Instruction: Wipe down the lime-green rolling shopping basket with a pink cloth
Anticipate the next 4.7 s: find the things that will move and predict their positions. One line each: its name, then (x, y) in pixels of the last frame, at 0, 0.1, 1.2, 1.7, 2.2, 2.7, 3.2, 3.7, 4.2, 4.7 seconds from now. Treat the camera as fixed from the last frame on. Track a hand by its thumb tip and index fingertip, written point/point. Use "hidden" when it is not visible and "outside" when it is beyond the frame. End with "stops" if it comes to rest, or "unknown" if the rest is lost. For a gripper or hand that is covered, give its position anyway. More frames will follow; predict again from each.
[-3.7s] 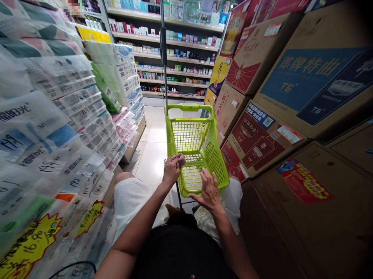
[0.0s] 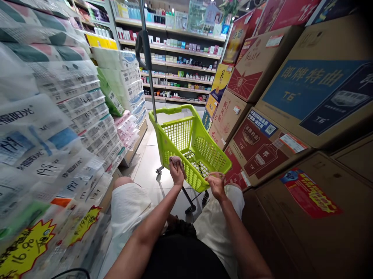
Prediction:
lime-green rolling shopping basket: (190, 147) (189, 148) (179, 149) (178, 149) (178, 150) (180, 149) (178, 150) (181, 147) stops
pink cloth: (175, 162) (174, 157) (180, 155) (189, 161) (155, 143) (168, 152) (168, 149) (200, 164) (203, 167) (151, 142)
left hand: (177, 163)/(175, 160) (175, 156)/(173, 153) (183, 164)/(186, 158) (181, 163)/(186, 159) (158, 153)/(161, 148) (158, 154)/(163, 152) (171, 159)/(174, 155) (191, 166)/(195, 164) (200, 173)/(204, 170) (153, 148)/(154, 142)
right hand: (209, 180)/(204, 184) (210, 178)/(206, 180) (217, 175)/(209, 171) (209, 172)/(202, 169) (203, 171)/(198, 168) (197, 171)/(194, 168) (211, 171)/(207, 171) (222, 174)/(214, 168) (230, 177)/(218, 170) (223, 178)/(215, 171)

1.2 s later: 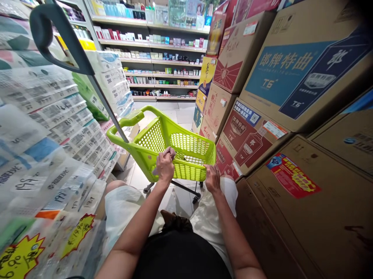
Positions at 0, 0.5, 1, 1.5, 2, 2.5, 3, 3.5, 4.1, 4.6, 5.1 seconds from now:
lime-green rolling shopping basket: (168, 147) (167, 148) (167, 149) (169, 147) (168, 148) (170, 145) (173, 143) (173, 145) (173, 144) (173, 140) (173, 140)
pink cloth: (170, 153) (179, 158) (142, 143) (157, 151) (157, 148) (190, 160) (194, 163) (139, 143) (147, 145) (166, 151) (177, 157)
left hand: (173, 162)/(176, 155) (171, 161)/(176, 157) (147, 153)/(150, 148) (146, 154)/(152, 152) (160, 158)/(163, 153) (181, 163)/(185, 161) (191, 168)/(196, 165) (142, 149)/(142, 143) (147, 150)/(149, 144) (164, 155)/(167, 150) (174, 163)/(177, 158)
right hand: (207, 169)/(200, 166) (199, 167)/(193, 164) (193, 166)/(189, 164) (187, 167)/(185, 164) (201, 165)/(198, 166) (212, 167)/(204, 162) (219, 169)/(208, 163) (214, 171)/(206, 165) (210, 166)/(202, 162) (209, 165)/(202, 162) (212, 165)/(204, 162)

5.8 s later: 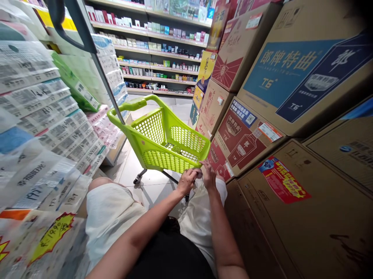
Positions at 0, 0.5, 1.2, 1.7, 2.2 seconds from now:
lime-green rolling shopping basket: (164, 136) (162, 139) (163, 140) (161, 142) (160, 145)
pink cloth: (198, 172) (183, 179) (176, 169) (156, 167) (143, 160)
left hand: (188, 176)/(194, 173) (184, 178)/(188, 179) (173, 171)/(176, 172) (155, 165)/(158, 166) (148, 161)/(149, 157)
right hand: (209, 166)/(198, 162) (209, 168)/(197, 164) (205, 169)/(195, 168) (184, 161)/(178, 160) (181, 166)/(177, 162)

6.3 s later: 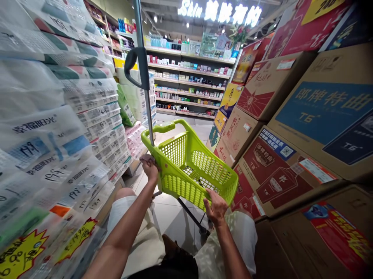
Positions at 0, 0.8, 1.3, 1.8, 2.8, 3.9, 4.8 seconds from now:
lime-green rolling shopping basket: (190, 167) (191, 161) (186, 159) (183, 159) (190, 161) (190, 160) (193, 162)
pink cloth: (148, 160) (149, 134) (162, 150) (163, 154) (159, 149) (157, 173) (153, 153)
left hand: (147, 155)/(147, 154) (149, 141)/(150, 139) (166, 159)/(168, 153) (161, 161)/(163, 156) (167, 151)/(165, 152) (152, 163)/(154, 167) (155, 154)/(155, 149)
right hand: (204, 199)/(205, 189) (207, 187)/(206, 181) (201, 183)/(205, 180) (204, 182)/(205, 178) (182, 158)/(183, 165) (191, 163)/(193, 172) (196, 164)/(196, 172)

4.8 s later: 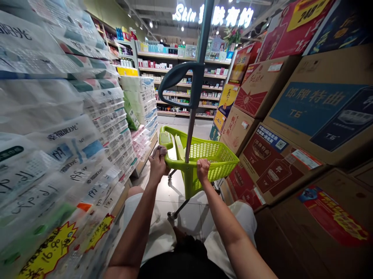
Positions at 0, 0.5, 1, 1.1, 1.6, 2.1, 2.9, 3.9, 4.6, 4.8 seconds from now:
pink cloth: (161, 152) (171, 152) (174, 152) (174, 154) (174, 151) (174, 156) (186, 157) (184, 150) (179, 143) (168, 141)
left hand: (163, 153)/(163, 148) (173, 154)/(175, 152) (180, 156)/(180, 156) (178, 158)/(180, 156) (176, 154)/(177, 156) (175, 156)/(178, 159) (185, 161)/(187, 161) (185, 155)/(186, 155) (180, 146)/(179, 142) (175, 143)/(174, 141)
right hand: (200, 160)/(200, 167) (205, 160)/(205, 168) (204, 161)/(204, 169) (204, 162)/(205, 170) (203, 160)/(205, 168) (207, 161)/(209, 169) (212, 160)/(209, 165) (191, 176)/(192, 162) (205, 164)/(204, 162) (209, 164)/(210, 158)

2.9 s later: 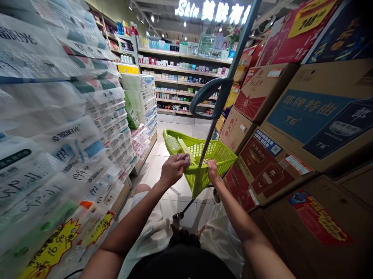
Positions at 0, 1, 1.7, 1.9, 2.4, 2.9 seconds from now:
pink cloth: (184, 159) (183, 151) (178, 145) (168, 142) (178, 137) (187, 143)
left hand: (183, 162)/(185, 162) (184, 157)/(185, 156) (179, 148)/(178, 143) (174, 145)/(174, 142) (175, 140)/(179, 135) (184, 145)/(188, 140)
right hand: (209, 161)/(206, 166) (189, 177)/(190, 164) (202, 165)/(202, 163) (207, 165)/(207, 160) (207, 165)/(207, 158) (211, 164)/(211, 157)

